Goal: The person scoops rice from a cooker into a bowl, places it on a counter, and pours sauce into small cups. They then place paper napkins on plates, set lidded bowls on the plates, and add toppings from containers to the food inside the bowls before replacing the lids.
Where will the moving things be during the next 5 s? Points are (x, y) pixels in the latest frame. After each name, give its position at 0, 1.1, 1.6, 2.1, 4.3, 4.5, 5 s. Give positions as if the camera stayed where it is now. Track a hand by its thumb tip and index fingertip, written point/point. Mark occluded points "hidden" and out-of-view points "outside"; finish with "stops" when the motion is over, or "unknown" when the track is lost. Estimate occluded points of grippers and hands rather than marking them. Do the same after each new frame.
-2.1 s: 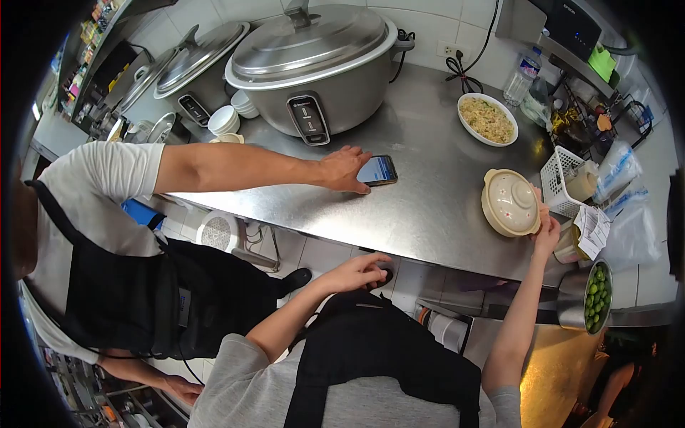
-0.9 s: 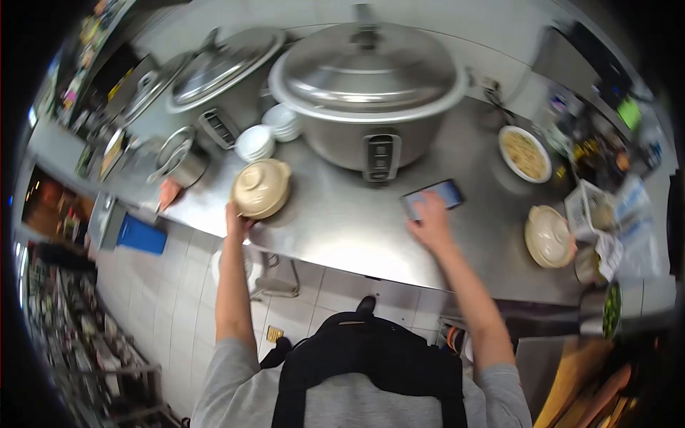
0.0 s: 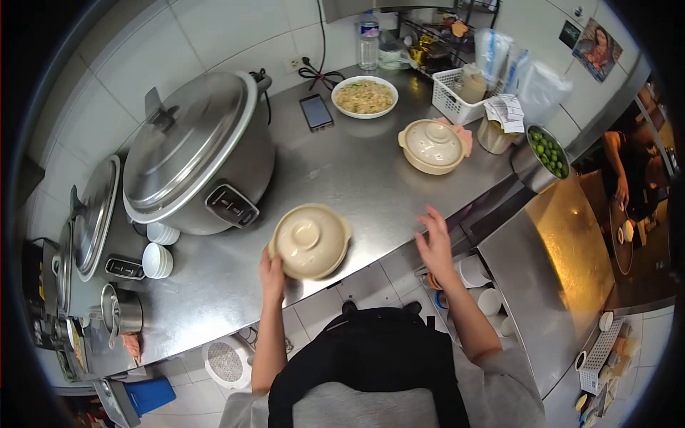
beige clay pot: (310, 244) (383, 173) stops
beige clay pot lid: (308, 239) (383, 167) stops
white round plate: hidden hidden hidden hidden outside (538, 408) (563, 314)
left hand: (276, 254)/(276, 243) (330, 153)/(318, 140) (333, 126)/(326, 121) (359, 52)/(335, 39) (533, 391)/(535, 381) (554, 379)/(547, 389) (535, 268)/(536, 272)
right hand: (419, 235)/(420, 218) (545, 299)/(552, 287) (524, 361)/(540, 352) (493, 424)/(494, 422) outside (545, 423)/(556, 416) (580, 331)/(586, 321)

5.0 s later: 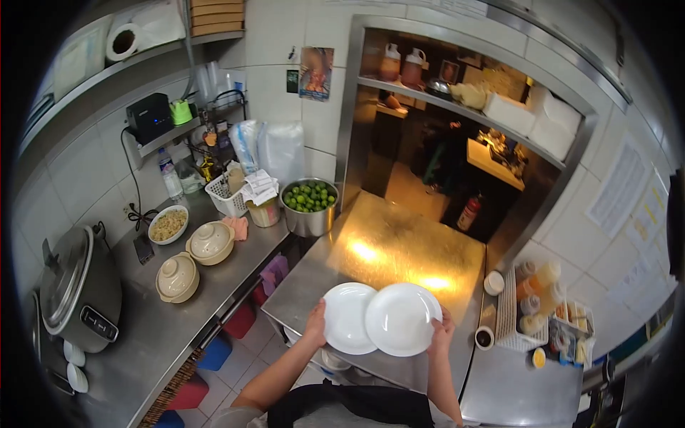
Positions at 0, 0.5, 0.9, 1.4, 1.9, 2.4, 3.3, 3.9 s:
white round plate: (351, 318) (337, 292) stops
white paper napkin: hidden hidden hidden (509, 82) (347, 294) (345, 298) (344, 301) (341, 290)
left hand: (321, 299)/(334, 302) (316, 280)/(307, 272) (292, 285)/(284, 268) (290, 273)/(287, 256) (329, 281)/(336, 275) (321, 282)/(328, 282) (352, 311)/(355, 283) (355, 290)/(354, 259)
right hand: (432, 322)/(436, 307) (467, 254)/(473, 242) (510, 95)/(508, 94) (521, 93)/(523, 92) (367, 275)/(377, 259) (363, 284)/(357, 281) (524, 93)/(525, 91) (512, 100)/(511, 94)

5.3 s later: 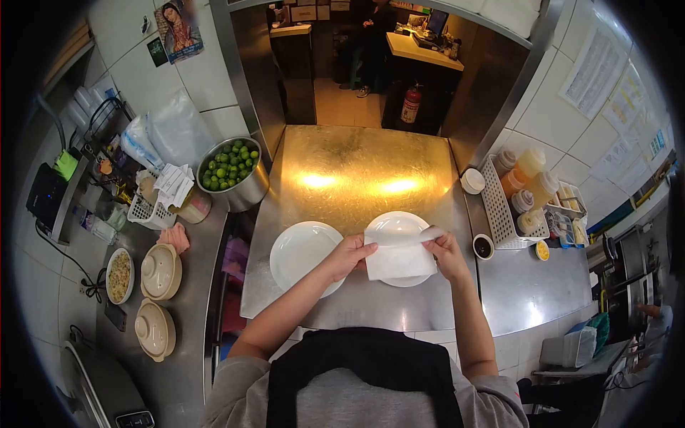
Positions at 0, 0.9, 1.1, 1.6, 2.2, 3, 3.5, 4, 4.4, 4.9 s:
beige clay pot: (162, 273) (162, 273) (162, 273) (166, 274) (166, 270) (407, 247) stops
beige clay pot lid: (157, 271) (157, 271) (158, 270) (150, 271) (165, 267) (411, 244) stops
beige clay pot: (156, 331) (156, 331) (156, 331) (156, 331) (156, 331) (156, 331) (156, 331) (154, 331) (154, 330) (164, 312)
beige clay pot lid: (151, 328) (151, 328) (151, 328) (151, 328) (151, 328) (151, 328) (148, 329) (117, 327) (144, 330) (162, 310)
left hand: (376, 248)/(384, 247) (185, 254)/(171, 240) (156, 267)/(144, 257) (143, 269)/(137, 257) (140, 265)/(146, 277) (398, 233)/(387, 225) (152, 328)/(140, 317) (108, 333)/(104, 322) (145, 334)/(134, 317) (149, 322)/(148, 314)
right hand: (423, 243)/(415, 240) (343, 236)/(330, 227) (223, 270)/(218, 266) (176, 248)/(181, 252) (180, 247)/(181, 243) (447, 245)/(445, 242) (304, 250)/(296, 237) (164, 312)/(169, 307) (155, 305)/(160, 306) (176, 304)/(174, 285)

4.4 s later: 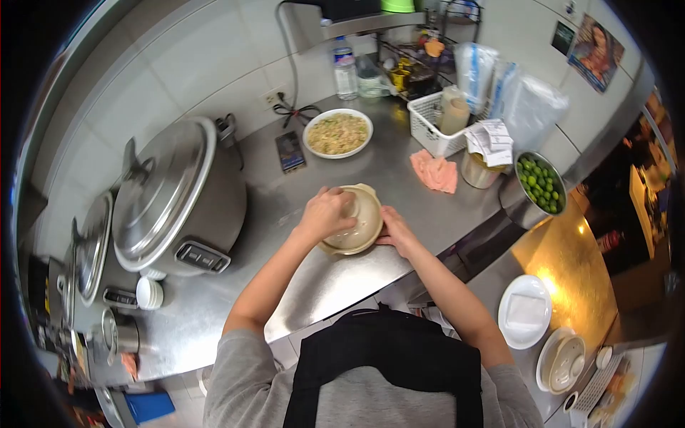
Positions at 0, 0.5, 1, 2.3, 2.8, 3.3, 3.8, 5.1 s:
beige clay pot: (564, 364) (564, 364) (564, 364) outside outside stops
beige clay pot lid: (568, 364) (568, 364) (568, 364) outside outside outside outside outside
beige clay pot: (350, 221) (397, 228) (536, 316) (577, 392) (558, 358) outside outside outside
beige clay pot lid: (349, 216) (396, 223) (537, 312) (580, 389) (562, 355) outside outside outside
white round plate: (557, 361) (557, 361) (557, 361) outside outside stops
white round plate: (524, 311) (524, 311) (524, 311) (524, 311) (546, 352) outside outside outside
left hand: (350, 222)/(353, 196) (370, 219)/(365, 206) (540, 298)/(535, 279) outside (540, 361)/(545, 342) outside/(532, 419) outside unknown
right hand: (382, 207)/(377, 208) (419, 237)/(427, 217) (538, 338)/(550, 331) outside outside outside unknown

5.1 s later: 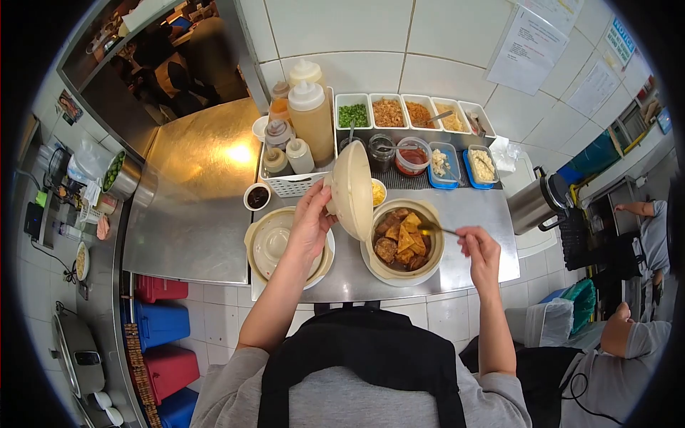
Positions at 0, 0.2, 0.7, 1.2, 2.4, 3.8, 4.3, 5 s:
beige clay pot lid: (352, 190) (370, 200) (329, 210) (317, 224) (406, 236) stops
beige clay pot lid: (283, 245) (283, 245) (283, 245) (283, 245) (283, 245) (229, 229) (225, 236) (230, 235)
small metal spoon: (441, 230) (439, 233) (422, 150) hidden (429, 145) (356, 202) (292, 237) (425, 158)
left hand: (327, 187)/(334, 176) (354, 194)/(354, 178) (298, 211)/(306, 196) (283, 223)/(292, 207) (420, 247)/(420, 212) (200, 243)/(207, 227) (198, 249)/(204, 233) (206, 252)/(213, 236)
right hand: (468, 233)/(459, 232) (472, 238)/(461, 238) (436, 145)/(437, 143) (351, 115)/(346, 112) (445, 133)/(449, 128) (389, 188)/(381, 190) (317, 233)/(313, 230) (441, 155)/(440, 154)

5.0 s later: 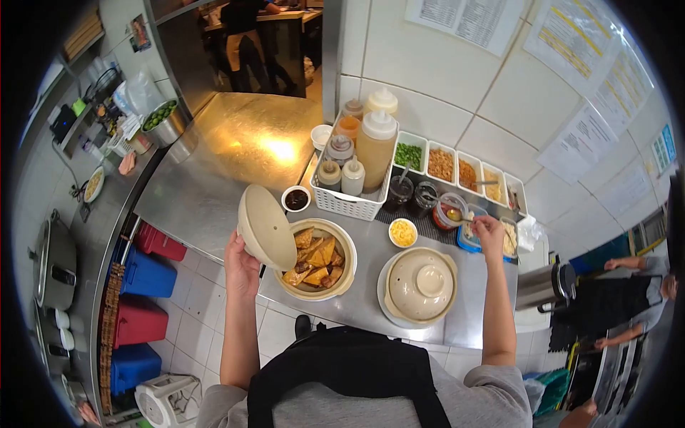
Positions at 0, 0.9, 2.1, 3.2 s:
beige clay pot: (420, 286) (420, 286) (420, 286) (261, 232)
beige clay pot lid: (422, 284) (422, 284) (422, 284) (253, 229)
beige clay pot: (315, 259) (315, 259) (315, 259) (195, 216)
beige clay pot lid: (265, 227) (261, 229) (310, 256) (181, 213)
white round plate: (413, 291) (413, 291) (413, 291) (269, 241)
white round plate: (315, 263) (315, 263) (315, 263) (184, 225)
left hand: (239, 235)/(249, 222) (236, 236)/(241, 221) (291, 244)/(284, 218) (163, 225)/(165, 219)
right hand: (477, 219)/(476, 218) (349, 209)/(347, 205) (464, 293)/(462, 290) (279, 255)/(292, 244)

